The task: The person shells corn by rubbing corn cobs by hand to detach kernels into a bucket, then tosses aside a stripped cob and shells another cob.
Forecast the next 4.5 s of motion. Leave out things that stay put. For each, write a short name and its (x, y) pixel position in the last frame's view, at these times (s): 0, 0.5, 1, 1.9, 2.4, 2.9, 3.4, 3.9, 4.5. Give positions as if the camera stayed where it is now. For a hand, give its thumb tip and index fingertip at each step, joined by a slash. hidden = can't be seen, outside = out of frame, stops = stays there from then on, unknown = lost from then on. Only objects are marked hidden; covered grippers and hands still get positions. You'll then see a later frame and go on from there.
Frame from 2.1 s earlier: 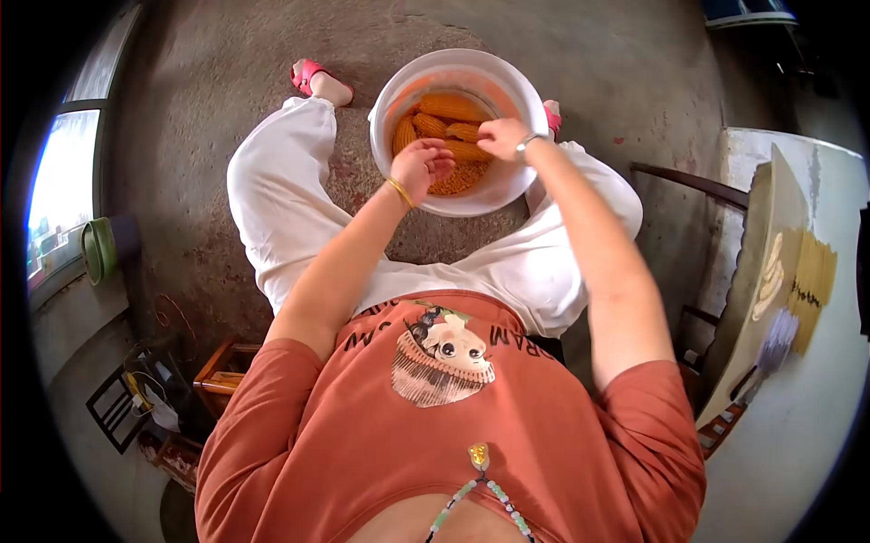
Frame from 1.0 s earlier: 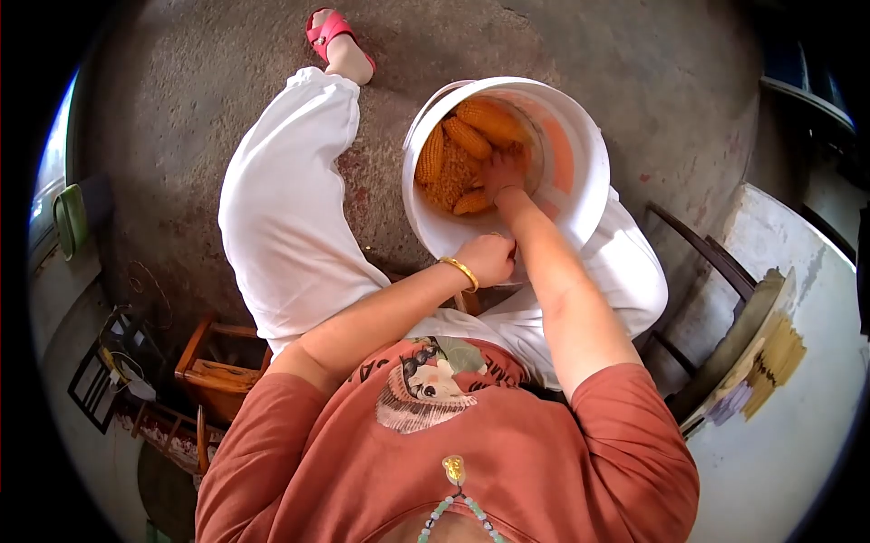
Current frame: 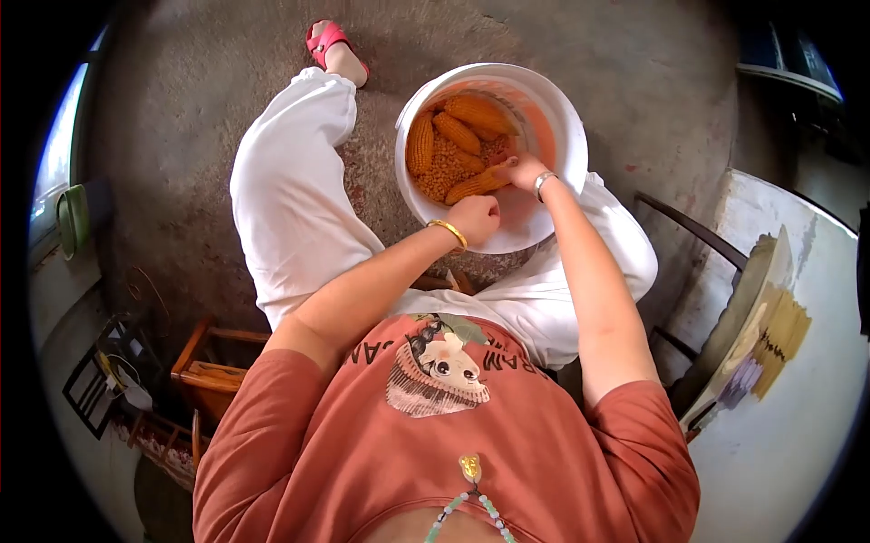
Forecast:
yellow corn cob: (478, 185) (520, 209) (481, 209) (465, 249) (462, 243) (458, 239) (457, 243) (460, 243) (464, 246)
left hand: (495, 216)/(493, 217) (506, 225)/(497, 186) (484, 226)/(471, 194) (489, 254)/(483, 228) (488, 248)/(472, 221) stops
right hand: (495, 173)/(496, 165) (538, 217)/(530, 191) (514, 204)/(491, 211) (500, 217)/(488, 217) (498, 214)/(483, 221) (492, 194)/(481, 199) (489, 209)/(478, 213) (490, 205)/(485, 206) (493, 216)/(490, 224)

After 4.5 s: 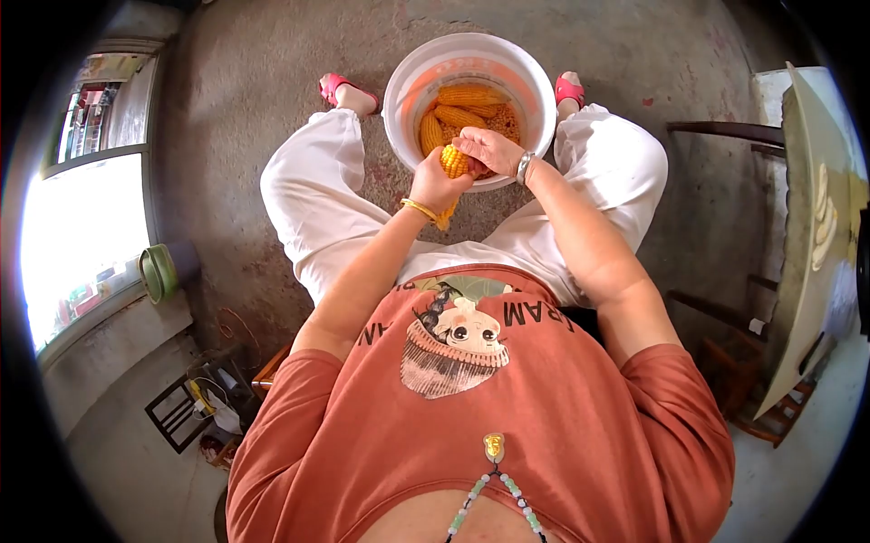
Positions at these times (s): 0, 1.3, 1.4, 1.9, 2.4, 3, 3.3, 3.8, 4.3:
yellow corn cob: (450, 182) (459, 171) (459, 171) (463, 170) (451, 161) stops
left hand: (469, 175)/(453, 162) (477, 179)/(455, 162) (477, 179)/(455, 162) (477, 180)/(456, 162) (467, 168)/(441, 149) stops
right hand: (455, 142)/(465, 155) (463, 136)/(465, 146) (464, 133)/(467, 148) (462, 141)/(468, 150) (461, 124)/(466, 143) (455, 138)/(463, 144) (463, 133)/(469, 142) (457, 141)/(465, 145) (461, 141)/(463, 143)

